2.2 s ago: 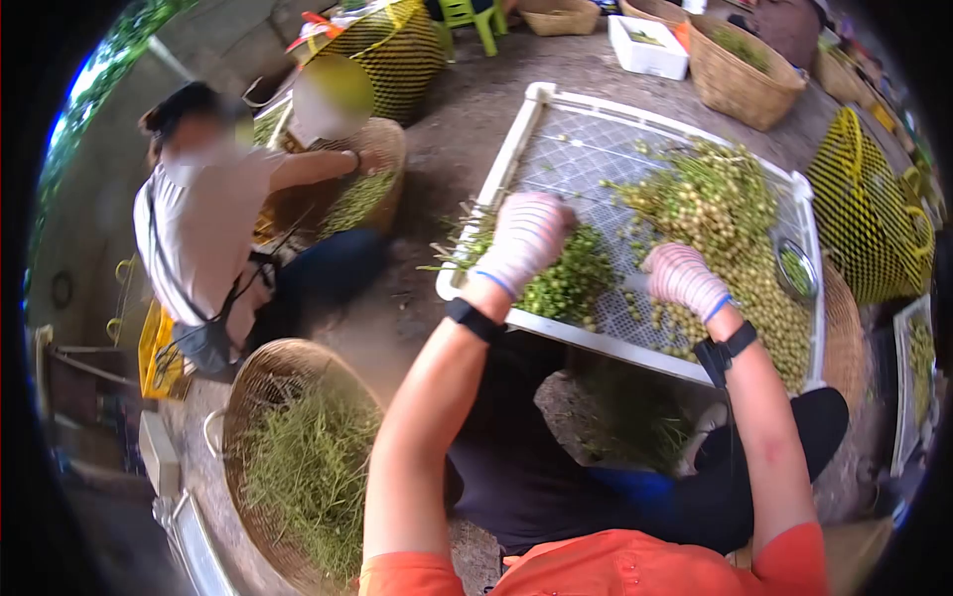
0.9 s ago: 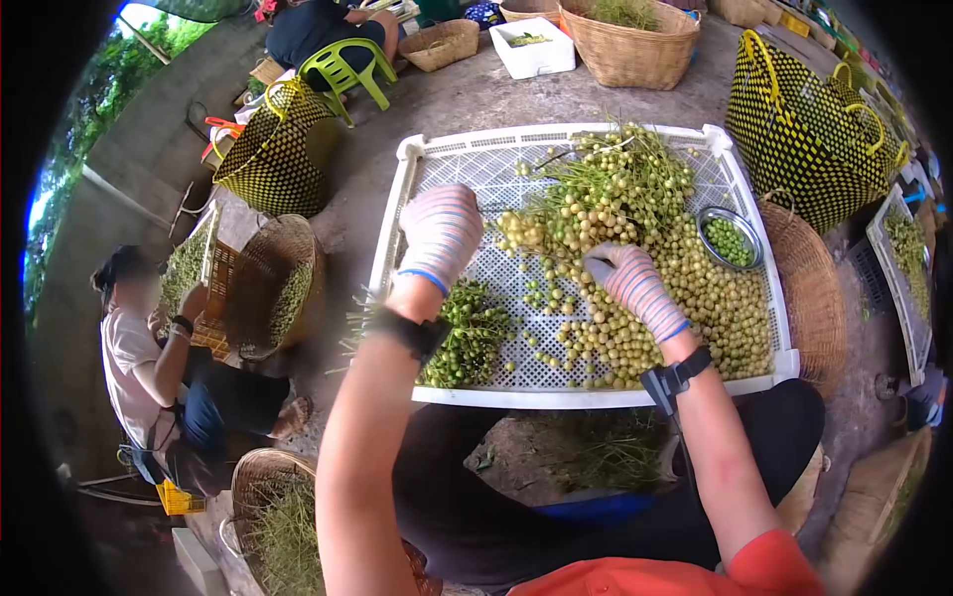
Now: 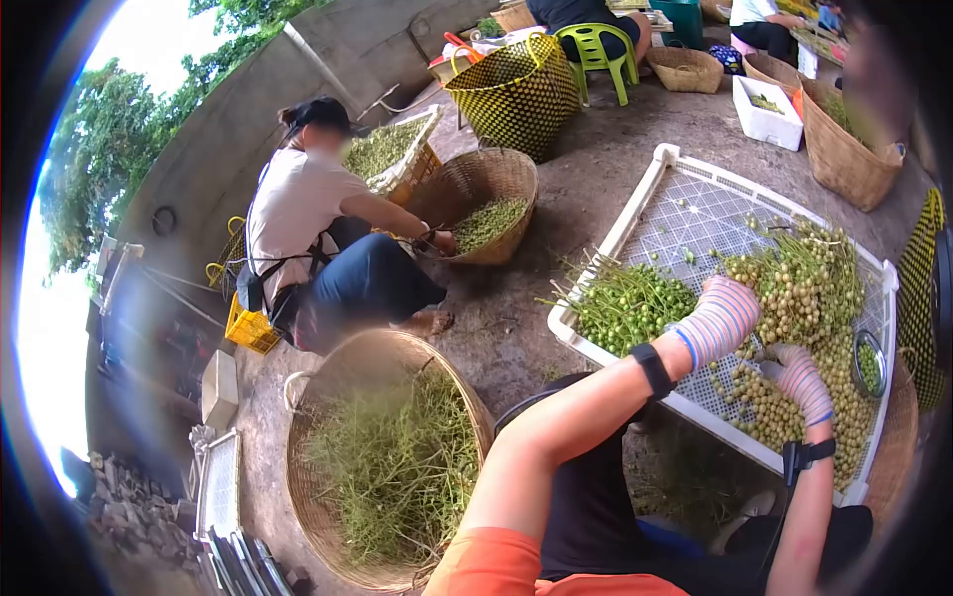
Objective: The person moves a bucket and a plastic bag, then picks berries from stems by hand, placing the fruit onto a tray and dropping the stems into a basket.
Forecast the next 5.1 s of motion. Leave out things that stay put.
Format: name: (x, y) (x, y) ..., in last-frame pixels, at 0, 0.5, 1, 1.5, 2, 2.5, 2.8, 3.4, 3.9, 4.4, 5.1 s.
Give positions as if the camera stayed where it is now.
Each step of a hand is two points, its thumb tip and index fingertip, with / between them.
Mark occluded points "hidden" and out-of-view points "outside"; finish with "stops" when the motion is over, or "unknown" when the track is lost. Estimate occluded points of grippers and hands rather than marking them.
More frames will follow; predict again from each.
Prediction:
sprig of yellow berries: (759, 358) (766, 357) (774, 352) (767, 343) (777, 332) (761, 331) (762, 327) (776, 319) (777, 306) hidden hidden
bunch of stems with green and yellow berries: hidden hidden hidden hidden hidden hidden hidden hidden hidden (790, 277) (807, 288)
left hand: (730, 323)/(734, 316) (737, 323)/(736, 323) (765, 327)/(764, 320) (745, 315)/(750, 305) (755, 311)/(758, 300) (757, 310)/(753, 302) (766, 322)/(759, 314) (767, 321)/(768, 319) (766, 311)/(784, 302) (791, 269)/(784, 235) (793, 274)/(787, 242)
right hand: (765, 367)/(764, 363) (776, 378)/(785, 375) (778, 382)/(782, 345) (778, 380)/(776, 378) (779, 373)/(796, 340) (786, 338)/(778, 358) (776, 326)/(767, 350) (777, 341)/(767, 361) (826, 353)/(823, 353) (822, 345)/(818, 346) (829, 343)/(825, 341)

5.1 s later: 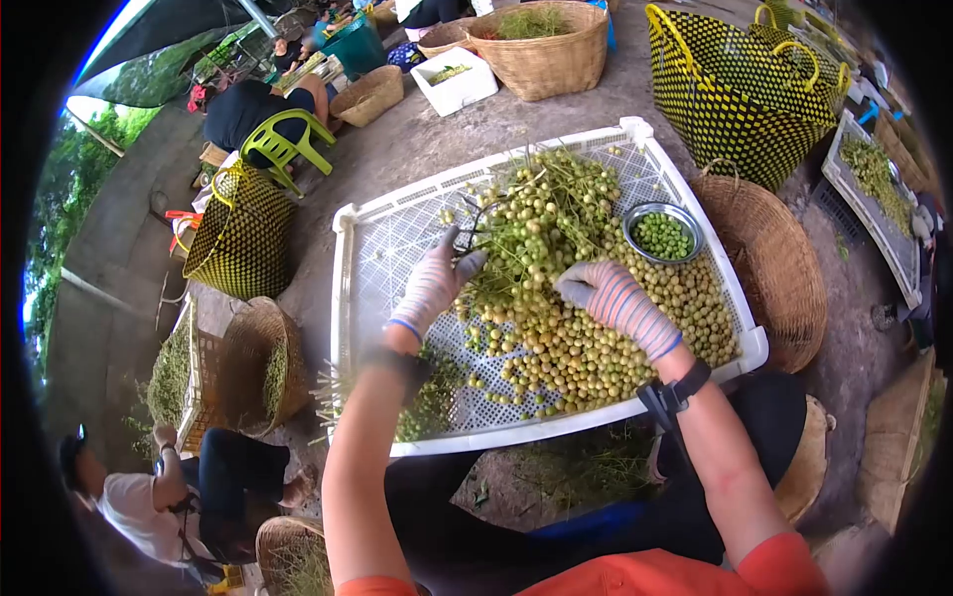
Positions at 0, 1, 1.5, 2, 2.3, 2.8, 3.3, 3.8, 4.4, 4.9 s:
bunch of stems with green and yellow berries: (509, 250) (475, 262) (497, 301) (530, 305) (520, 311) (522, 319) (522, 329) (542, 314) (571, 313) (556, 312)
left hand: (478, 257)/(456, 230) (421, 263)/(419, 257) (467, 325)/(469, 280) (518, 321)/(516, 329) (499, 315)/(500, 306) (500, 306)/(508, 296) (479, 306)/(491, 297) (507, 296)/(513, 285) (539, 298)/(546, 292) (521, 290)/(527, 284)
right hand: (561, 289)/(561, 286) (569, 277)/(566, 273) (508, 319)/(510, 300) (554, 334)/(557, 330) (596, 335)/(585, 300) (561, 349)/(552, 306) (577, 323)/(560, 324) (610, 280)/(605, 272) (610, 288)/(594, 279) (583, 323)/(587, 315)

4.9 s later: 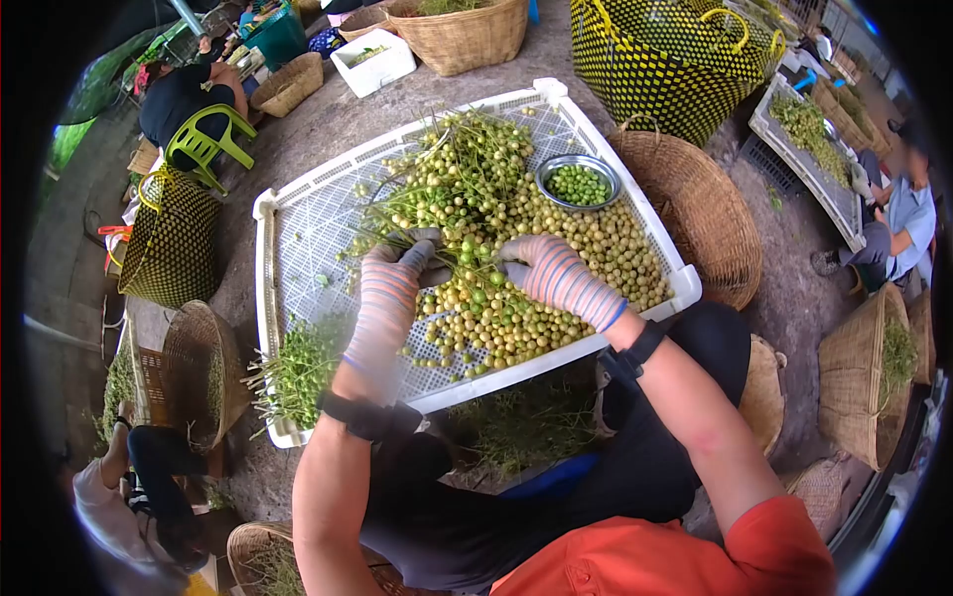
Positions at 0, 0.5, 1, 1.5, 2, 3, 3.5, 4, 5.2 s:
bunch of stems with green and yellow berries: (468, 261) (462, 257) (461, 264) (457, 261) (472, 273) (459, 257) (392, 245) (320, 368) hidden
sprig of green and yellow berries: hidden hidden hidden hidden hidden hidden hidden (358, 271) (375, 238)
left hand: (428, 239)/(435, 235) (411, 235)/(420, 230) (417, 240)/(424, 235) (411, 240)/(417, 230) (442, 252)/(452, 248) (412, 236)/(420, 229) (324, 252)/(336, 242) (272, 380)/(251, 396) (352, 223)/(353, 213)
right hand: (497, 270)/(502, 263) (509, 276)/(488, 257) (484, 287)/(494, 275) (517, 260)/(503, 233) (487, 275)/(478, 262) (531, 234)/(506, 241) (500, 258)/(499, 266) (494, 285)/(499, 279) (492, 277)/(496, 275)

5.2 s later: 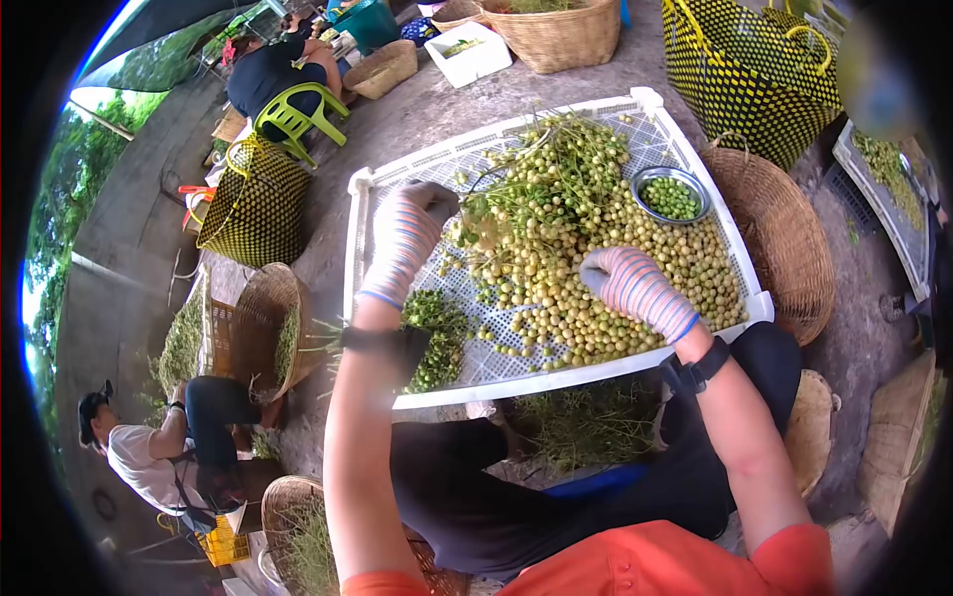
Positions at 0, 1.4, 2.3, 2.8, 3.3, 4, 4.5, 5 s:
sprig of green and yellow berries: (479, 226) (569, 260) (484, 257) (376, 341) hidden hidden hidden hidden
small sprig of yellow berries: hidden hidden hidden hidden (511, 282) (534, 273) (553, 267) (558, 257)
left hand: (457, 210)/(459, 201) (537, 233)/(538, 238) (444, 232)/(450, 234) (361, 344)/(339, 368) (505, 272)/(477, 307) (522, 227)/(523, 227) (556, 242)/(558, 232) (561, 238)/(571, 227)
right hand: (584, 278)/(587, 276) (590, 221)/(580, 231) (577, 228)/(566, 219) (572, 252)/(566, 253) (569, 268)/(566, 262) (557, 276)/(563, 263) (559, 274)/(564, 266) (562, 300)/(551, 254)

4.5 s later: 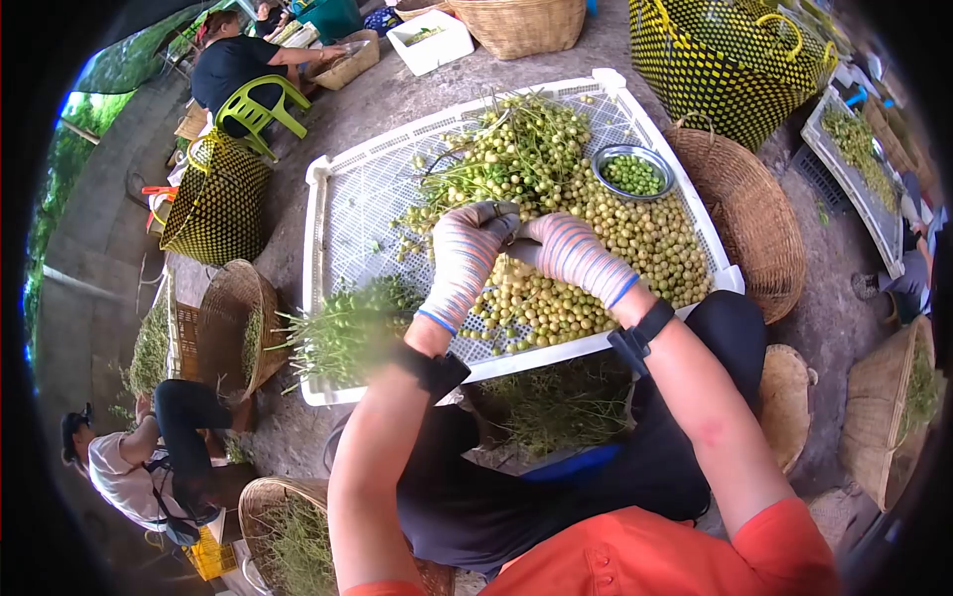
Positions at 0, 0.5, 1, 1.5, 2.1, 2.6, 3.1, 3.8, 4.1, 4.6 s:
small sprig of yellow berries: (512, 243) (517, 232) (518, 230) (528, 231) (517, 234) (520, 231) (530, 233) (525, 220) (518, 219) (449, 207)
left hand: (514, 217)/(516, 207) (519, 211)/(529, 200) (507, 210)/(510, 199) (501, 207)/(504, 198) (500, 204)/(503, 192) (503, 204)/(506, 196) (507, 207)/(507, 196) (499, 198)/(501, 188) (484, 202)/(487, 192) (420, 188)/(428, 185)
right hand: (518, 251)/(524, 243) (523, 277)/(509, 231) (523, 249)/(529, 236) (536, 248)/(555, 240) (519, 269)/(515, 258) (521, 255)/(526, 243) (540, 253)/(560, 242) (530, 263)/(531, 234) (537, 248)/(560, 246) (535, 289)/(527, 284)

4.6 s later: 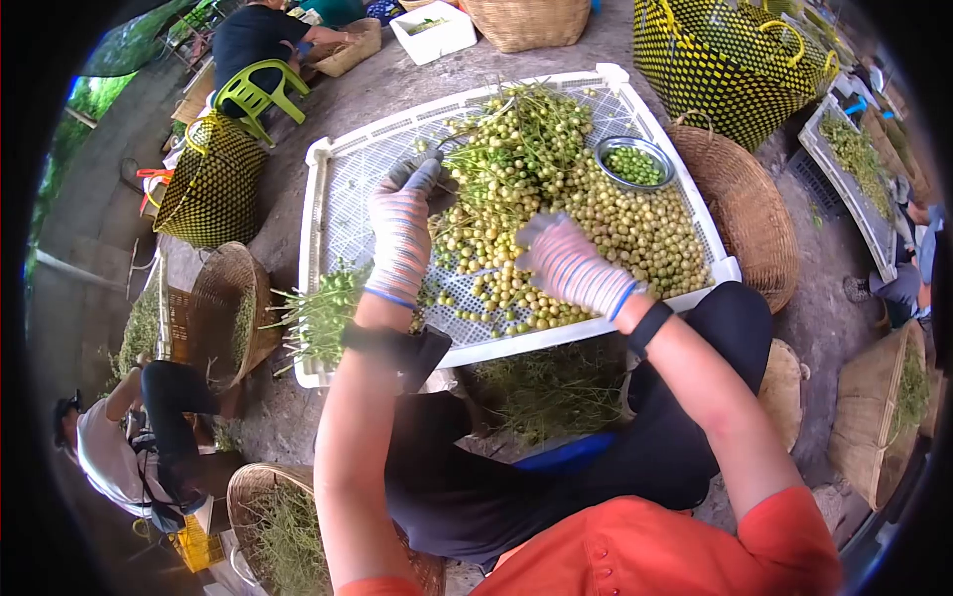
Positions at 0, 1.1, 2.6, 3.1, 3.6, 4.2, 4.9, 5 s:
small sprig of yellow berries: (459, 182) (517, 208) hidden hidden hidden hidden hidden hidden
pile of bare green stems: (563, 390) (563, 390) (545, 391) (427, 430) (454, 422) stops
sprig of yellow berries: hidden hidden (429, 211) (429, 211) (429, 211) (435, 215) (487, 191) (506, 197)
left hand: (431, 161)/(438, 159) (500, 186)/(510, 193) (559, 387)/(568, 376) (466, 413)/(461, 405) (537, 366)/(539, 361) (428, 245)/(424, 235) (442, 199)/(440, 194) (469, 211)/(471, 203)
right hand: (538, 270)/(530, 265) (543, 202)/(539, 198) (568, 247)/(571, 234) (573, 260)/(575, 244) (573, 268)/(578, 257) (570, 267)/(577, 257) (544, 240)/(542, 211) (531, 222)/(533, 171)

